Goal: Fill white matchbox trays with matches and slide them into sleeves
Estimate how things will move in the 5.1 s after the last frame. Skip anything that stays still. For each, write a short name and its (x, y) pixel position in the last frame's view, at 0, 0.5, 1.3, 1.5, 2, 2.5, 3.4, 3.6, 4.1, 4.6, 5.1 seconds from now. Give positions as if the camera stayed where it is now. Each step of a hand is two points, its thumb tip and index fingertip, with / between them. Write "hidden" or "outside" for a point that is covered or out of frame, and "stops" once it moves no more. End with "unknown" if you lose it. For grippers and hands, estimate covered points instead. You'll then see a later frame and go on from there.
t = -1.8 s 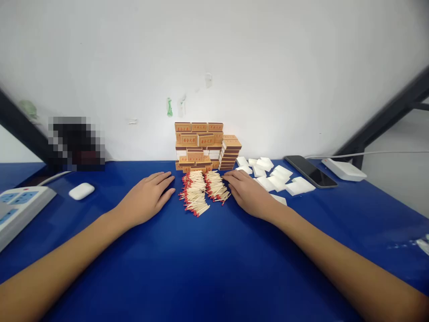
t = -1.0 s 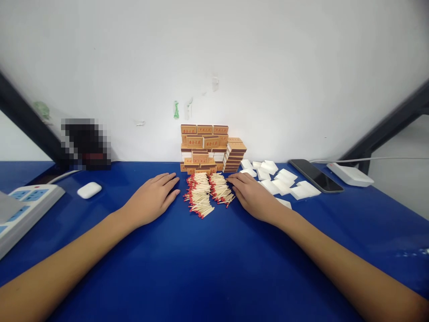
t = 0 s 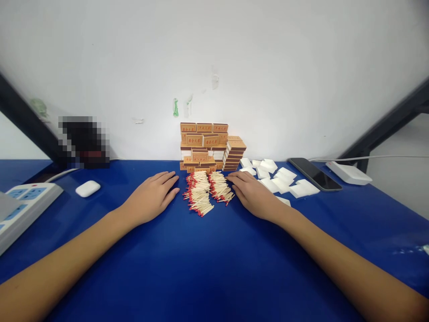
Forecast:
white matchbox tray: (284, 202) (284, 202) (284, 202) (284, 202) (280, 203) (230, 209) (213, 227) stops
left hand: (179, 190)/(179, 178) (179, 191)/(178, 178) (179, 190)/(178, 177) (179, 190)/(179, 177) (179, 190)/(178, 178) (208, 233)/(212, 206) (206, 238)/(204, 224) stops
right hand: (233, 185)/(224, 181) (234, 186)/(224, 181) (234, 186)/(223, 182) (235, 183)/(222, 179) (287, 210)/(288, 198) (239, 221)/(237, 212) (226, 203)/(227, 202) (236, 187)/(232, 183) (228, 189)/(220, 187) (225, 190)/(220, 188) (226, 186)/(227, 189)

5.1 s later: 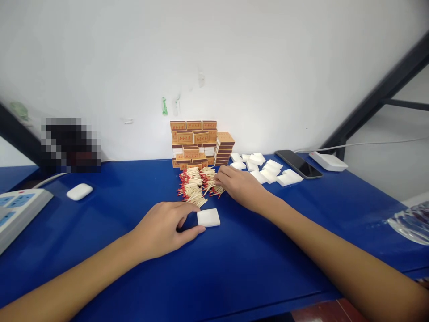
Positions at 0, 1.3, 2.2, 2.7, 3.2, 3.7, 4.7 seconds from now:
small bunch of red-tipped matches: hidden (216, 187) (208, 214) stops
left hand: (202, 228)/(201, 216) (200, 221)/(197, 209) (201, 222)/(200, 208) (202, 223)/(200, 210) (201, 223)/(201, 207) stops
right hand: (218, 180)/(219, 183) (221, 186)/(222, 189) (215, 213)/(216, 216) (213, 213)/(212, 217) (214, 212)/(213, 215) (213, 212)/(216, 217) (216, 213)/(215, 218)

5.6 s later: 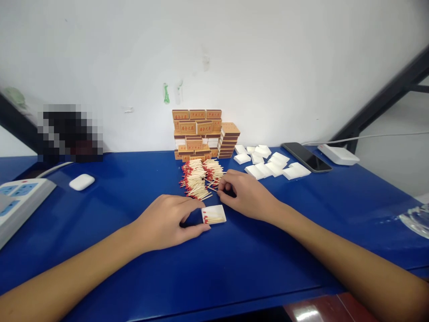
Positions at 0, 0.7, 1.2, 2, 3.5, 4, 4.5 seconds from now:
white matchbox tray: (214, 215) (211, 209) (212, 211) (213, 212) (212, 209) (206, 200) (210, 206)
few red-tipped matches: hidden hidden hidden (212, 186) (209, 196) (207, 198) (210, 209)
left hand: (206, 224)/(205, 209) (205, 219)/(203, 205) (205, 220)/(203, 204) (206, 221)/(204, 208) (204, 218)/(205, 204) (200, 209)/(199, 195) (201, 214)/(204, 199)
right hand: (224, 193)/(223, 195) (226, 186)/(224, 189) (228, 184)/(226, 185) (213, 187)/(212, 187) (207, 198)/(211, 198) (206, 193)/(209, 198) (214, 213)/(209, 215)

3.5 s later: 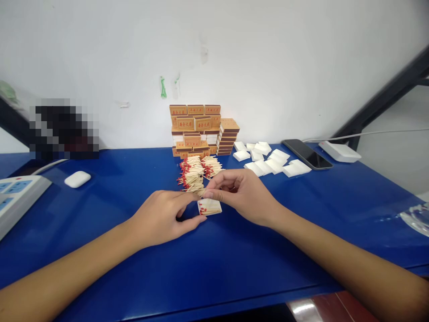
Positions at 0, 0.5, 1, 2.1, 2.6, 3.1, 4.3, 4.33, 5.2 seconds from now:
white matchbox tray: (209, 207) (203, 197) (207, 204) stops
few red-tipped matches: (206, 193) (204, 196) (207, 206) hidden hidden hidden hidden hidden hidden
red-tipped match: hidden hidden hidden hidden hidden (222, 190) (210, 204) (209, 206) hidden
left hand: (201, 216)/(203, 201) (197, 207)/(196, 193) (198, 211)/(202, 197) (200, 215)/(202, 203) (198, 212)/(203, 195) (200, 216)/(203, 203) (199, 215)/(203, 198) stops
right hand: (203, 196)/(207, 195) (202, 191)/(206, 195) (211, 211)/(205, 213) (222, 171)/(213, 166) (209, 193)/(212, 197) (227, 195)/(228, 186) (214, 205)/(220, 208) (213, 206)/(219, 209) (229, 192)/(236, 198)

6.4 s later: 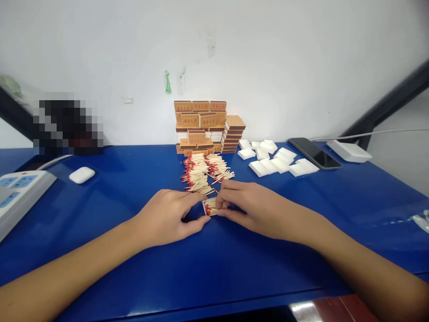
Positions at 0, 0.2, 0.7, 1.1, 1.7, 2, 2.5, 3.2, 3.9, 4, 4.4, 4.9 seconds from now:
right hand: (218, 211)/(221, 214) (218, 211)/(222, 214) (219, 209)/(222, 213) (218, 207)/(219, 210) (218, 210)/(220, 211) (219, 206)/(216, 210) (217, 206)/(220, 209) (223, 195)/(228, 195) (222, 197)/(221, 202) (225, 195)/(225, 197) (218, 204)/(221, 207) (230, 185)/(233, 186)

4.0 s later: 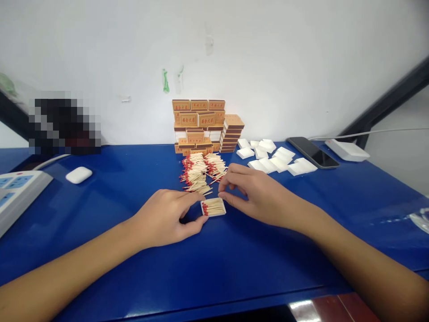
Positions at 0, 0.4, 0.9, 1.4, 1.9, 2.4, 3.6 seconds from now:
right hand: (223, 194)/(223, 196) (216, 203)/(219, 207) (229, 185)/(232, 185) (226, 184)/(230, 189) (226, 181)/(225, 183) (229, 176)/(230, 179) (229, 179)/(229, 180)

